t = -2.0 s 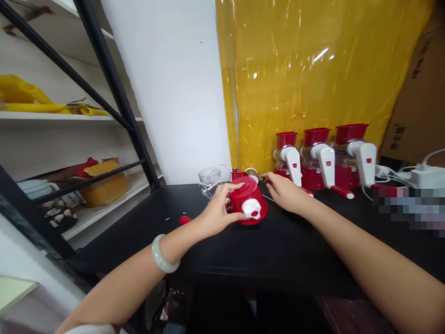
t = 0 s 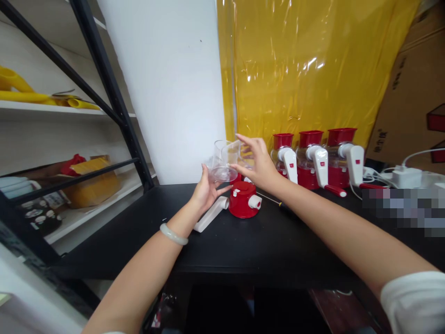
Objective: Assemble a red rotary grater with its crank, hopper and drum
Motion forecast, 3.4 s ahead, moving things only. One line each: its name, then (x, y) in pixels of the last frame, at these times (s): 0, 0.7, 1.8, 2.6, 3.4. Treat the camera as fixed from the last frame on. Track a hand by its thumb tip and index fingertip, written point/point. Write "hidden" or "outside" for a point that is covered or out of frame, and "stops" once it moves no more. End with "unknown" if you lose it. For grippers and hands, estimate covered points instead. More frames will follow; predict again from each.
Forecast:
clear plastic hopper: (225, 162) (248, 162) (243, 167) stops
left hand: (206, 163)/(223, 165) (246, 207)/(238, 181) (246, 210)/(240, 189) stops
right hand: (232, 166)/(236, 133) (240, 148)/(244, 127) (242, 156)/(236, 142) (236, 159)/(242, 140) (233, 155)/(245, 137)

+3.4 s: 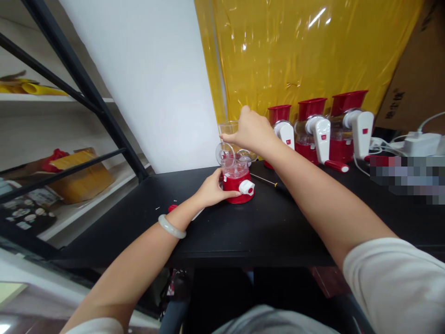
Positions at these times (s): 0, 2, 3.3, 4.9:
metal grating drum with white ends: hidden hidden (249, 120) (272, 139)
left hand: (240, 194)/(232, 170) (228, 197)/(228, 169) (238, 147)/(213, 104) (219, 170)/(198, 154)
right hand: (220, 135)/(234, 112) (244, 157)/(244, 153) (242, 87)/(237, 90) (283, 127)/(279, 141)

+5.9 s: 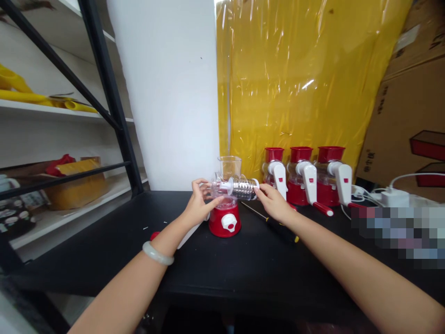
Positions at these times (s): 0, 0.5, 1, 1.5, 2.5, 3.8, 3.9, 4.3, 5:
white crank with red grip: (187, 236) (187, 236) (187, 236) (187, 236) (188, 226) (199, 190) (199, 189) (200, 191) (200, 193)
left hand: (222, 199)/(207, 186) (224, 200)/(207, 183) (224, 202)/(210, 182) (226, 203)/(213, 178) (206, 217)/(209, 204) (204, 189)/(206, 171) (204, 189)/(206, 171) (213, 190)/(209, 172) (212, 187)/(211, 172)
right hand: (252, 188)/(252, 195) (253, 188)/(253, 192) (254, 187)/(255, 192) (247, 199)/(247, 191) (248, 196)/(243, 186) (247, 195)/(245, 190) (247, 194)/(245, 190) (247, 195)/(246, 192) (245, 194)/(252, 196)

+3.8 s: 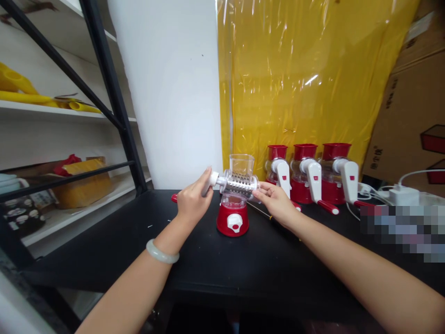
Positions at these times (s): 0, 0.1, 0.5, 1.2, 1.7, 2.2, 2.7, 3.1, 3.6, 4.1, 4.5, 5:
white crank with red grip: (202, 188) (202, 187) (203, 189) (202, 191) (207, 190) (208, 192) (209, 193) (204, 200) (215, 160) (205, 200) (215, 160) (206, 199)
right hand: (250, 193)/(248, 188) (251, 192)/(248, 188) (250, 193)/(249, 190) (248, 192)/(255, 194) (247, 193)/(255, 193) (246, 193)/(249, 192) (257, 181)/(255, 187) (251, 188)/(251, 171) (250, 184)/(246, 171) stops

